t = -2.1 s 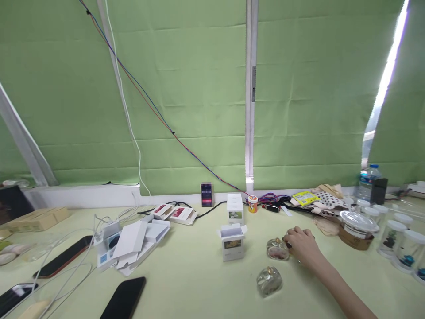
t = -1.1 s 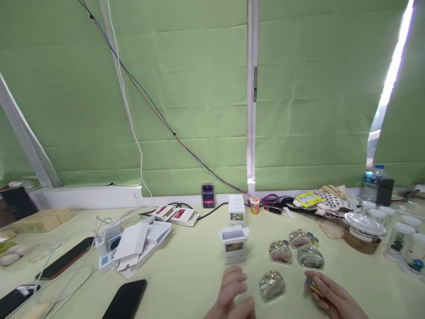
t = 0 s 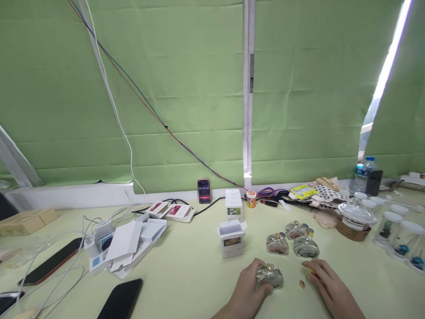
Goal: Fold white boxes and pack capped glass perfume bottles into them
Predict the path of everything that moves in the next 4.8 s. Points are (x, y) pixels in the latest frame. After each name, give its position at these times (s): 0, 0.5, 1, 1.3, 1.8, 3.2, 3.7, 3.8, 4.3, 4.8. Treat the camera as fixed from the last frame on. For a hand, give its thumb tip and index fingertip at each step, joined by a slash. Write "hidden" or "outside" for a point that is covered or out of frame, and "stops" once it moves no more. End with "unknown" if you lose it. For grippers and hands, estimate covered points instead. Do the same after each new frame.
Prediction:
round glass perfume bottle: (270, 276) (266, 278) (268, 280) (266, 282) (267, 285) (267, 289) (268, 290) stops
small gold spray nozzle: (302, 284) (287, 272) (271, 260) (270, 262) (271, 263) (275, 272) (277, 273) (277, 274) (277, 277) (278, 278)
left hand: (269, 292)/(269, 275) (268, 283)/(263, 267) (269, 277)/(262, 259) (266, 274)/(268, 264) (268, 276)/(269, 266) (271, 284)/(272, 272) (271, 285)/(273, 273) (271, 285)/(273, 274) (271, 286)/(275, 276) (272, 288)/(276, 278)
right hand: (310, 275)/(301, 267) (304, 288)/(293, 281) (277, 260)/(274, 260) (274, 258)/(271, 255) (274, 260)/(272, 256) (275, 268)/(274, 274) (275, 271)/(278, 276) (275, 272)/(279, 276) (276, 272)/(281, 280) (277, 272)/(284, 282)

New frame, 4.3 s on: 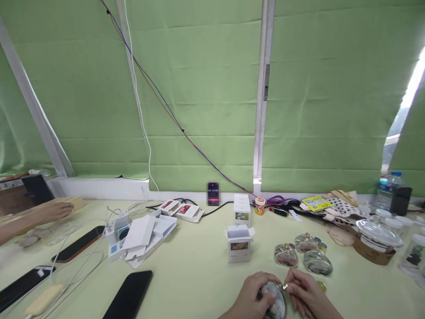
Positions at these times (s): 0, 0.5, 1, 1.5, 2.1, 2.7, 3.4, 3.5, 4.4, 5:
right hand: (284, 282)/(289, 291) (284, 282)/(292, 294) (285, 279)/(291, 294) (287, 284)/(281, 281) (285, 284)/(284, 295) (288, 281)/(276, 277) (285, 282)/(286, 295) (285, 281)/(286, 296) (285, 282)/(287, 297) (286, 285)/(278, 284)

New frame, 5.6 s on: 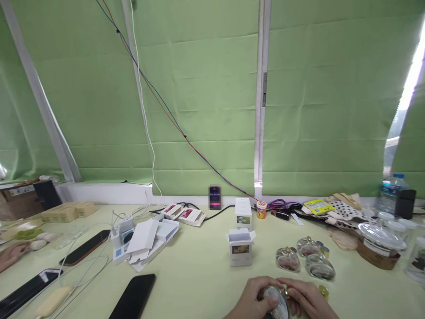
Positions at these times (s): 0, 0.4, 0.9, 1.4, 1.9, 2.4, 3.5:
right hand: (287, 286)/(275, 285) (286, 288)/(288, 299) (288, 287)/(289, 303) (290, 287)/(287, 295) (288, 288)/(288, 296) (291, 288)/(287, 293) (293, 284)/(283, 279)

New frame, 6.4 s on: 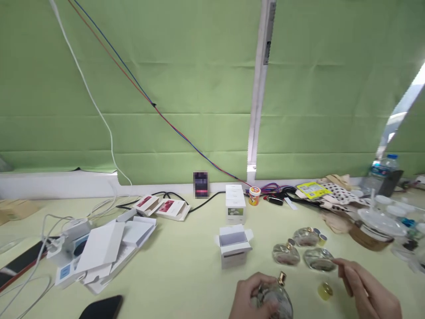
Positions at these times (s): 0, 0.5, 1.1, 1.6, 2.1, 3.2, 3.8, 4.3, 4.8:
round glass perfume bottle: (276, 301) (278, 309) (279, 311) (276, 305) (278, 307) (264, 240) (260, 281) (258, 310) (251, 304)
gold perfume cap: (325, 291) (308, 278) (286, 283) (286, 293) (279, 295) (276, 221) (266, 248) (262, 285) (271, 295)
left hand: (278, 304)/(272, 283) (282, 311)/(277, 286) (285, 315)/(270, 284) (283, 318)/(272, 288) (220, 262)/(207, 242) (223, 271)/(209, 245) outside/(254, 294) outside/(251, 289) outside/(247, 290)

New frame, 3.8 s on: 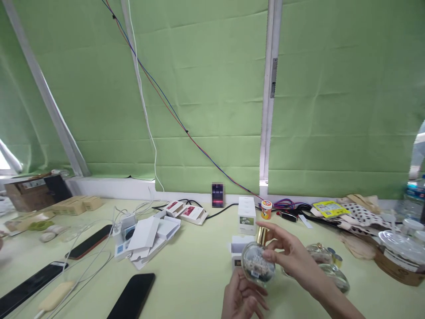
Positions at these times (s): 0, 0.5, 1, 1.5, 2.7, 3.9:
round glass perfume bottle: (258, 262) (255, 284) (250, 279) (253, 232) (245, 259) hidden
small white perfume box with picture label: (240, 253) (240, 253) (240, 253) (240, 253) (247, 264) (245, 263)
gold perfume cap: (262, 236) (258, 263) (264, 270) (264, 232) (253, 258) hidden
left hand: (254, 302)/(256, 281) (254, 297)/(253, 275) (255, 295)/(250, 275) (240, 269)/(226, 236) (234, 274)/(238, 255) (233, 272)/(236, 253)
right hand: (262, 251)/(257, 224) (269, 268)/(252, 261) (269, 285)/(248, 265) (265, 235)/(256, 223) (261, 259)/(249, 263) (258, 259)/(246, 254)

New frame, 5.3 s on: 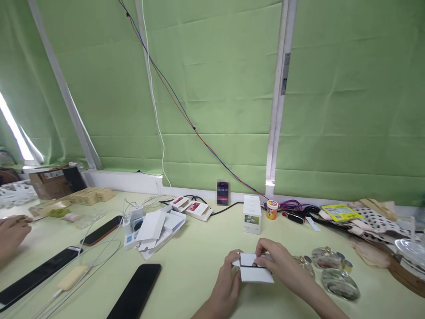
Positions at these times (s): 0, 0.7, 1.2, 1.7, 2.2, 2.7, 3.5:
small white perfume box with picture label: (254, 269) (250, 260) (250, 260) stops
left hand: (238, 270)/(241, 257) (237, 265)/(245, 253) (238, 264)/(232, 247) (238, 266)/(243, 257) (240, 270)/(247, 262) (238, 270)/(244, 263) (239, 273)/(243, 265)
right hand: (261, 259)/(259, 260) (263, 239)/(259, 241) (260, 248)/(260, 242) (260, 249)/(258, 250) (262, 249)/(259, 255) (256, 248)/(247, 252) (255, 249)/(247, 255)

